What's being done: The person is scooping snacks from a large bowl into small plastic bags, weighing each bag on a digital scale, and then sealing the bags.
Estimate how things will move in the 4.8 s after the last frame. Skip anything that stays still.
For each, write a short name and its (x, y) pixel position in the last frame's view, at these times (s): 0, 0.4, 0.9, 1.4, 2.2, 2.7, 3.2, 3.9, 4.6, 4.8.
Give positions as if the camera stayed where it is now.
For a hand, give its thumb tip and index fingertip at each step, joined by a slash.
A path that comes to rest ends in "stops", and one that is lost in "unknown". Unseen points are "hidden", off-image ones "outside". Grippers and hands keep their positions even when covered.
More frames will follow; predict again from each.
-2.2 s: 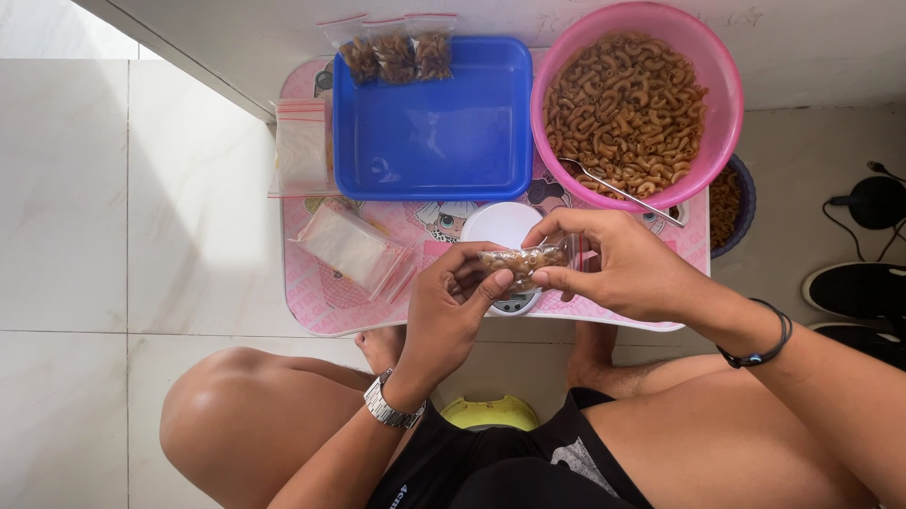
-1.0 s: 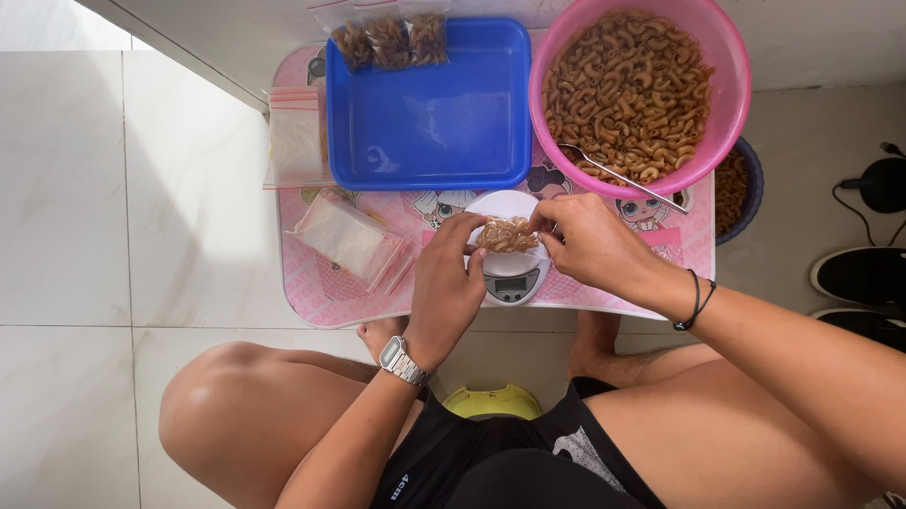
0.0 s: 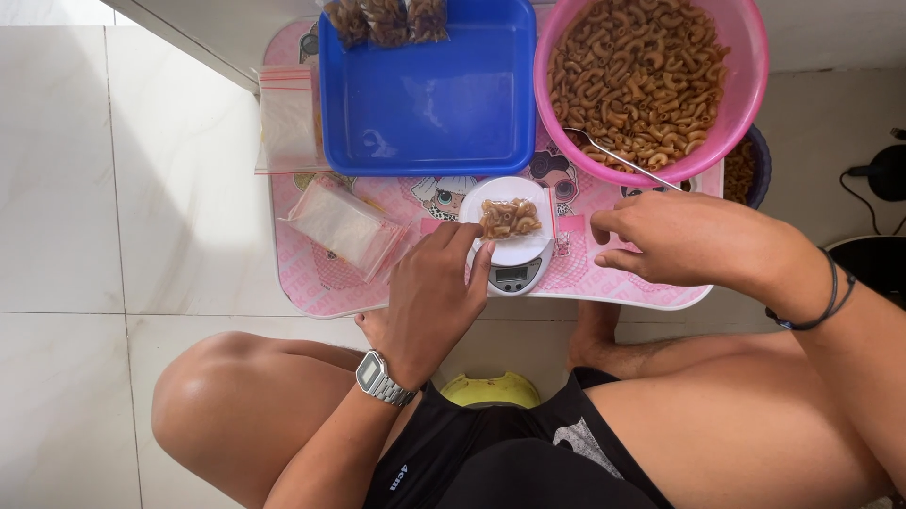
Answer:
small zip bag filled with snacks: (511, 219) (511, 219) (520, 218) (506, 201) (454, 133) (461, 23) (473, 9) (463, 7) stops
left hand: (487, 247)/(478, 248) (487, 246)/(481, 243) (478, 230)/(507, 190) (502, 207)/(497, 185) (426, 214)/(383, 161) (439, 224)/(419, 182) (456, 221)/(445, 185) (462, 225)/(456, 191) (466, 228)/(462, 199) (468, 228)/(466, 202)
right hand: (601, 261)/(625, 253) (599, 262)/(618, 252) (593, 263)/(580, 239) (535, 234)/(538, 199) (470, 157)/(472, 141) (468, 40)/(478, 39) (471, 25)/(481, 20) (454, 48)/(464, 56) (450, 65)/(454, 47) (449, 77)/(450, 55)

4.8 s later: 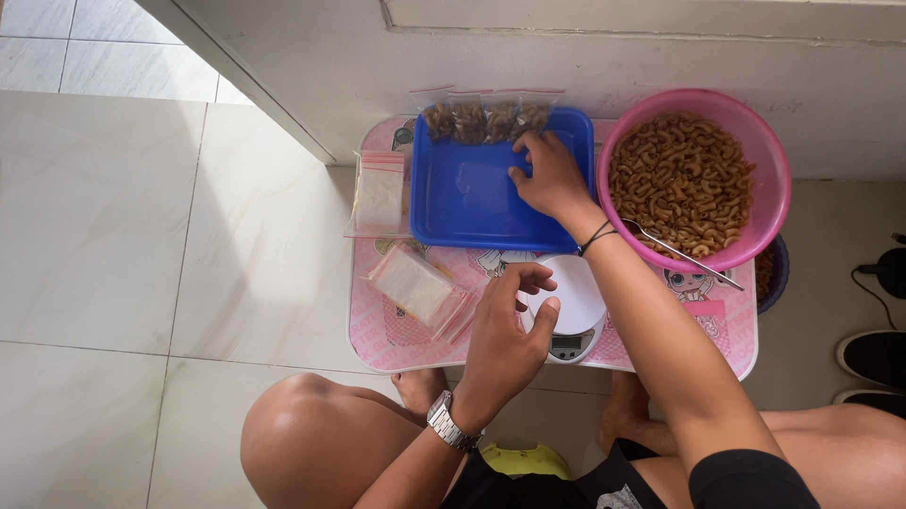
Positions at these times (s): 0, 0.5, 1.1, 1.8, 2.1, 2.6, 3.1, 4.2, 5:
small clear zip bag: hidden hidden (419, 289) (437, 304) (465, 305) (492, 295) (579, 307) (614, 318) (639, 372)
small clear zip bag: hidden hidden hidden (441, 312) (453, 315) (461, 327) stops
left hand: (552, 300)/(551, 278) (549, 345)/(539, 334) (459, 392)/(454, 392) (474, 396)/(479, 393) (504, 404)/(486, 389) (515, 414)/(495, 401) (580, 379)/(546, 376) (605, 341)/(594, 351) (658, 396)/(651, 336)
right hand: (515, 170)/(517, 153) (488, 269)/(483, 263) (475, 323)/(464, 320) (480, 322)/(476, 319) (485, 317)/(477, 311) (496, 305)/(490, 308) (583, 331)/(605, 343) (660, 334)/(636, 336) (644, 386)/(639, 371)

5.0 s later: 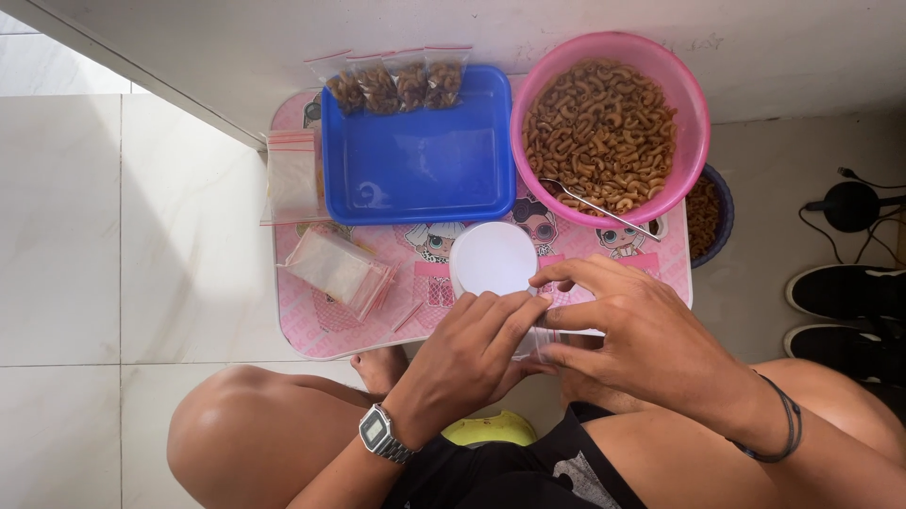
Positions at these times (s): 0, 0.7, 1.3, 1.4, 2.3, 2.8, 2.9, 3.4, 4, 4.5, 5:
small clear zip bag: (529, 336) (516, 324) (505, 320) (507, 322) (511, 314) (503, 303) (502, 299) (507, 298) (502, 307) (503, 312) (503, 304)
metal spoon: (597, 208) (597, 207) (628, 169) (637, 157) (636, 176) (636, 182) (629, 197) (564, 277) (627, 173) (616, 171) (630, 173)
left hand: (553, 359)/(544, 298) (543, 353)/(522, 302) (524, 345)/(507, 299) (528, 349)/(507, 299) (534, 337)/(517, 294) (524, 324)/(504, 286) (525, 318)/(502, 282) (536, 313)/(509, 279) (527, 328)/(506, 288) (529, 333)/(507, 291) (525, 320)/(501, 284)
right hand: (540, 350)/(539, 335) (625, 227)/(627, 217) (702, 199)/(657, 167) (684, 178)/(666, 154) (690, 178)/(655, 183) (699, 180)/(661, 191) (692, 195)/(659, 201) (602, 275)/(584, 282) (691, 182)/(650, 176) (664, 181)/(632, 178) (682, 177)/(651, 178)

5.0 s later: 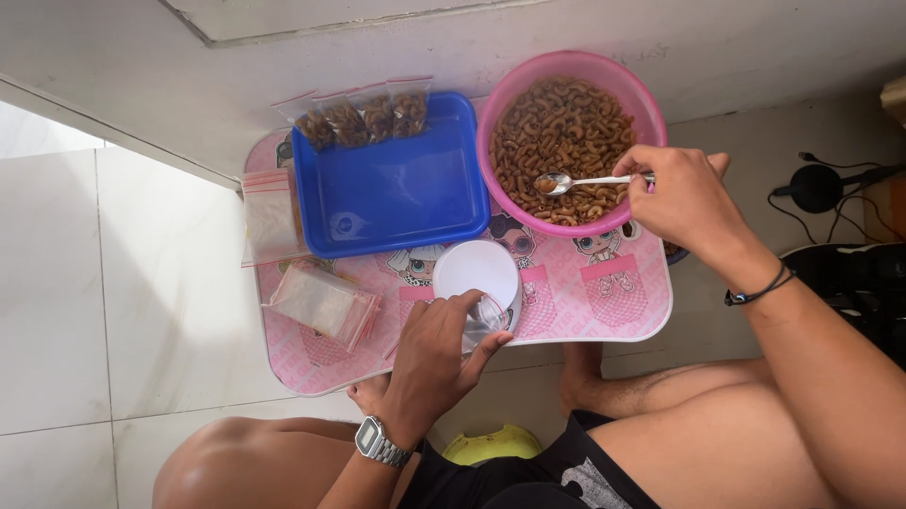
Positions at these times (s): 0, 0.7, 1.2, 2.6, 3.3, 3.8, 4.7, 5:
metal spoon: (596, 180) (563, 266) (525, 296) (575, 185) (578, 189) (586, 189) (524, 307) (515, 314)
left hand: (507, 335)/(481, 301) (512, 328)/(485, 286) (507, 333)/(487, 287) (518, 356)/(495, 307) (520, 352)/(497, 304) (510, 337)/(489, 298) (506, 329)/(486, 290) (491, 334)/(483, 288)
right hand: (643, 180)/(615, 183) (619, 255)/(593, 263) (604, 280)/(545, 299) (614, 184)/(597, 194) (614, 185)/(605, 195) (630, 186)/(617, 195) (576, 296)/(537, 304) (567, 305)/(538, 310)

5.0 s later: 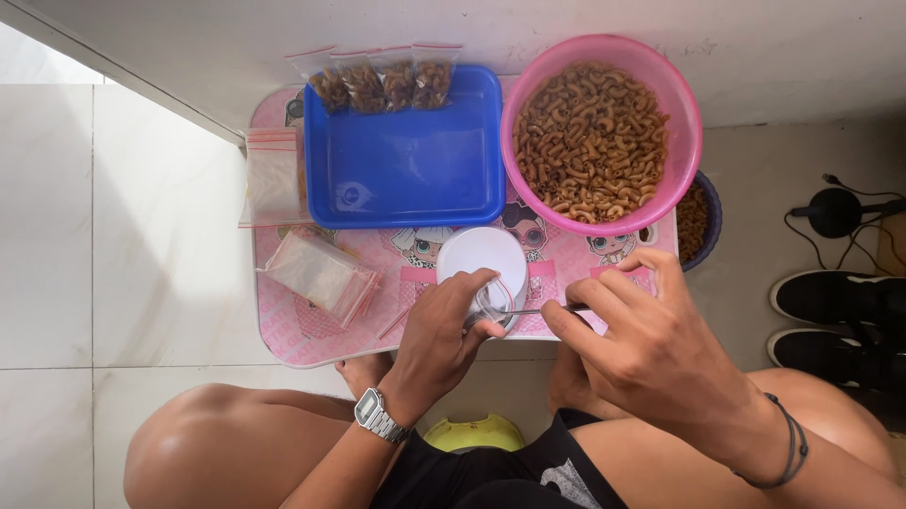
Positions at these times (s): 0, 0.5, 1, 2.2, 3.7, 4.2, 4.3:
metal spoon: (532, 311) (598, 220) (584, 172) (591, 193) (584, 251) (549, 290) (565, 257)
left hand: (501, 328)/(495, 278) (503, 322)/(489, 269) (517, 337)/(495, 274) (521, 343)/(503, 282) (510, 322)/(488, 271) stops
right hand: (589, 309)/(557, 310) (662, 229)/(636, 214) (634, 202)/(598, 179) (638, 208)/(608, 197) (640, 255)/(618, 251) (621, 291)/(572, 289) (642, 270)/(605, 254)

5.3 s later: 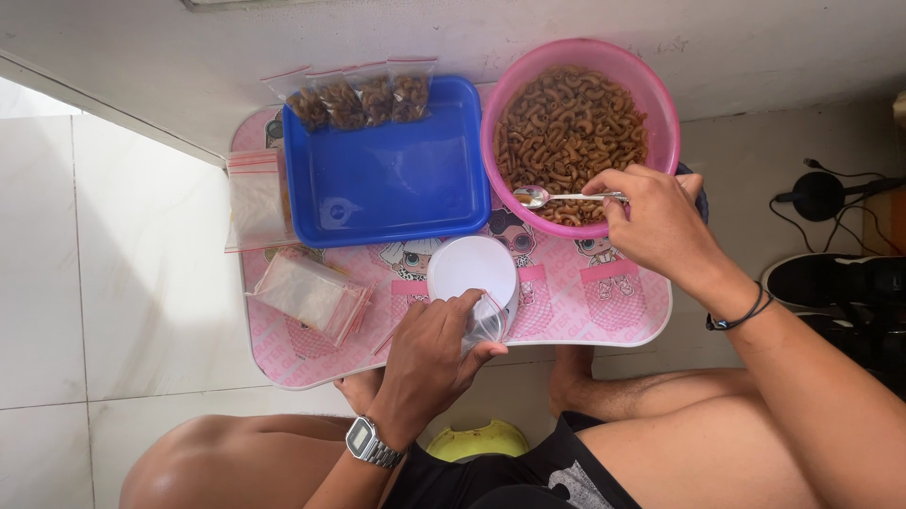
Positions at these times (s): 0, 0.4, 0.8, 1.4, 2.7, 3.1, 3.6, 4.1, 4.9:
small clear zip bag: (486, 321) (483, 320) (481, 313) (475, 311) (480, 314) (481, 315) (482, 316) (483, 315) (477, 304)
metal spoon: (572, 197) (587, 194) (591, 222) (529, 289) (555, 181) (553, 181) (554, 193) (560, 189) (560, 259)
left hand: (503, 350)/(481, 296) (501, 346)/(480, 293) (502, 336)/(477, 292) (491, 333)/(468, 290) (496, 337)/(473, 292) (496, 339)/(473, 293) (498, 339)/(475, 294) (498, 339)/(477, 293) (496, 325)/(472, 281)
right hand: (614, 203)/(583, 200) (635, 199)/(603, 195) (643, 222)/(618, 222) (596, 283)/(554, 293) (602, 196)/(571, 184) (608, 203)/(569, 184) (590, 205)/(569, 194) (603, 201)/(581, 196) (618, 264)/(597, 252)

